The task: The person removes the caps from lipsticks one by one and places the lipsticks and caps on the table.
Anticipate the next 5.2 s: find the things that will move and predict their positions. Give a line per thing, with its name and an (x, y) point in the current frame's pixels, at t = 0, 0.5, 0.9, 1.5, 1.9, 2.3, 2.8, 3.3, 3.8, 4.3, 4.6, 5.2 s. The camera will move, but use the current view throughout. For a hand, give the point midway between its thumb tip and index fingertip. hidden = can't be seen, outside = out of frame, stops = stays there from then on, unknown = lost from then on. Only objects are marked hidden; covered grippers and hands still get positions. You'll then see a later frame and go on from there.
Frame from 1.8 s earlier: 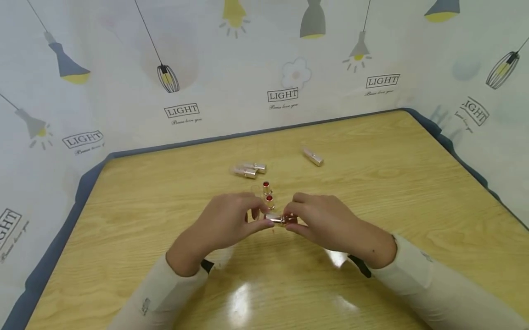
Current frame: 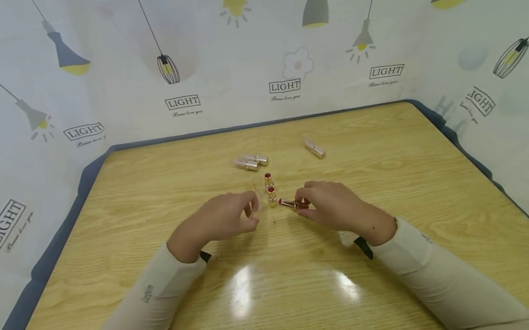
red lipstick in gold tube: (293, 204) (288, 209) (289, 209) (287, 212) (285, 208) (281, 202) (280, 203) (279, 208) (279, 212) stops
left hand: (257, 216) (258, 217) (260, 218) (260, 216) (253, 221) (250, 225) (247, 226) stops
right hand: (297, 210) (290, 213) (291, 213) (290, 216) (289, 213) (284, 208) (281, 208) (280, 212) (280, 214) (306, 157) (310, 150) (309, 149)

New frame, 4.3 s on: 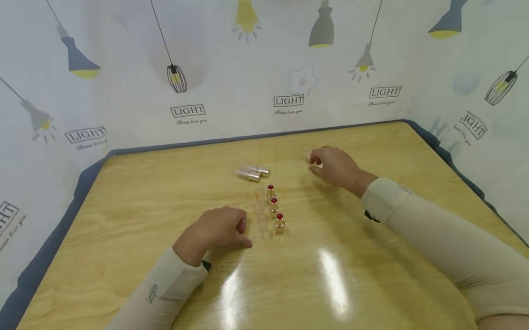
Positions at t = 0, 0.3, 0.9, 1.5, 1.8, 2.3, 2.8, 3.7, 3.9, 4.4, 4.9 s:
red lipstick in gold tube: (316, 160) (316, 159) (314, 161) (313, 163) (306, 165) (296, 162) (284, 169) (275, 206) (275, 204) (275, 204) (284, 199)
clear lipstick cap: (308, 155) (308, 156) (307, 155) (307, 158) (297, 161) (286, 157) (272, 163) (259, 205) (258, 204) (259, 204) (252, 197)
left hand: (248, 236) (248, 235) (248, 235) (248, 235) (248, 235) (248, 235) (247, 219) (274, 205) (274, 205) (273, 206) (265, 198)
right hand: (308, 169) (311, 162) (311, 161) (309, 164) (303, 164) (292, 164) (283, 173) (275, 208) (273, 207) (276, 208) (284, 202)

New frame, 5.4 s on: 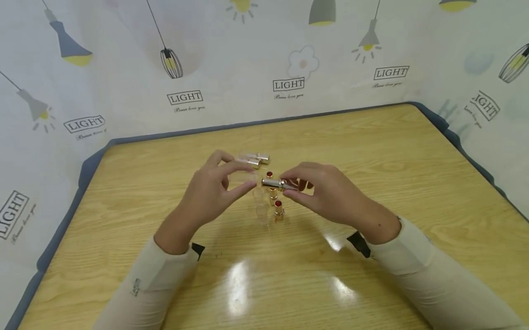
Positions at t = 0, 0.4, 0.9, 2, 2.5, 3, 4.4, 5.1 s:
red lipstick in gold tube: (279, 184) (282, 181) (289, 172) (288, 168) (290, 168) (288, 168) (282, 168) (280, 172)
clear lipstick cap: (246, 179) (241, 172) (238, 170) (239, 175) (249, 175) (253, 176) stops
left hand: (257, 177) (250, 172) (248, 170) (243, 180) (250, 182) (255, 180) (251, 182) (251, 182)
right hand: (282, 187) (284, 185) (290, 177) (289, 173) (290, 173) (289, 173) (283, 174) (281, 177)

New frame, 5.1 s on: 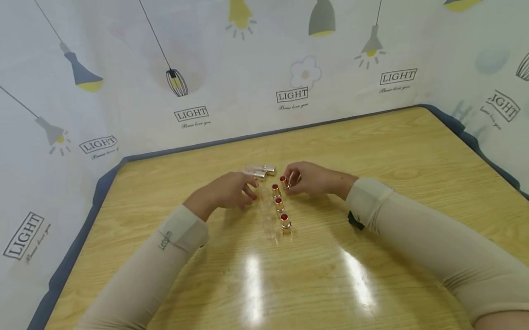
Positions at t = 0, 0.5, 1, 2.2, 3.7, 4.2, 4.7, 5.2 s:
red lipstick in gold tube: (285, 183) (281, 185) (278, 183) (273, 181) stops
red lipstick in gold tube: (258, 174) (258, 174) (258, 174) (256, 177) (247, 173) (269, 192) (272, 201) (273, 212)
clear lipstick cap: (247, 171) (247, 171) (247, 171) (245, 174) (232, 179) (253, 197) (254, 205) (254, 217)
left hand: (257, 193) (256, 194) (259, 194) (247, 174) (238, 182) (257, 198) (259, 203) (267, 213)
right hand: (287, 188) (282, 189) (280, 189) (289, 183) (280, 183) (275, 189) (275, 201) (278, 213)

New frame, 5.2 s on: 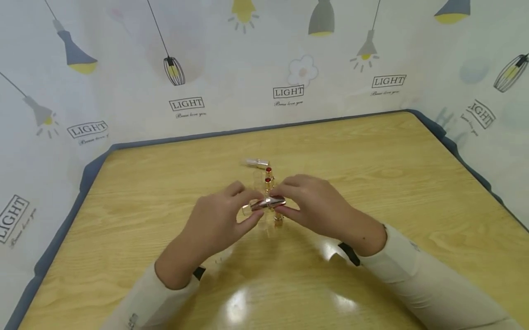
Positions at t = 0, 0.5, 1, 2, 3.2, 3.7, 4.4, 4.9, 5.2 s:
red lipstick in gold tube: (270, 203) (270, 209) (274, 201) (284, 189) stops
clear lipstick cap: (251, 207) (251, 212) (248, 207) (258, 217) (264, 231) stops
left hand: (263, 204) (267, 209) (258, 206) (263, 218) (266, 229) (267, 233) (265, 231) (266, 230) (264, 221)
right hand: (273, 204) (274, 209) (280, 204) (288, 192) stops

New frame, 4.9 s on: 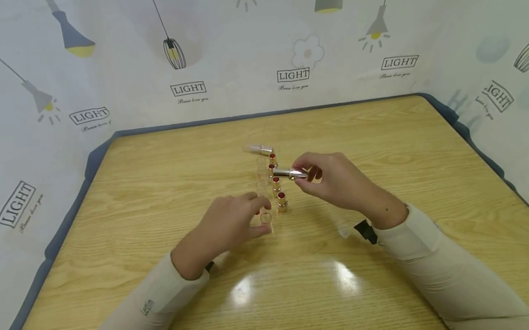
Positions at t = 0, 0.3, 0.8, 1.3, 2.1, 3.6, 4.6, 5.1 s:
red lipstick in gold tube: (290, 173) (291, 175) (287, 182) (286, 208) (285, 223) stops
left hand: (270, 218) (268, 209) (260, 204) (260, 205) (262, 203) (268, 217) (267, 216) (264, 214)
right hand: (293, 177) (295, 178) (291, 187) (289, 210) (285, 223) (291, 162) (261, 150) (264, 151)

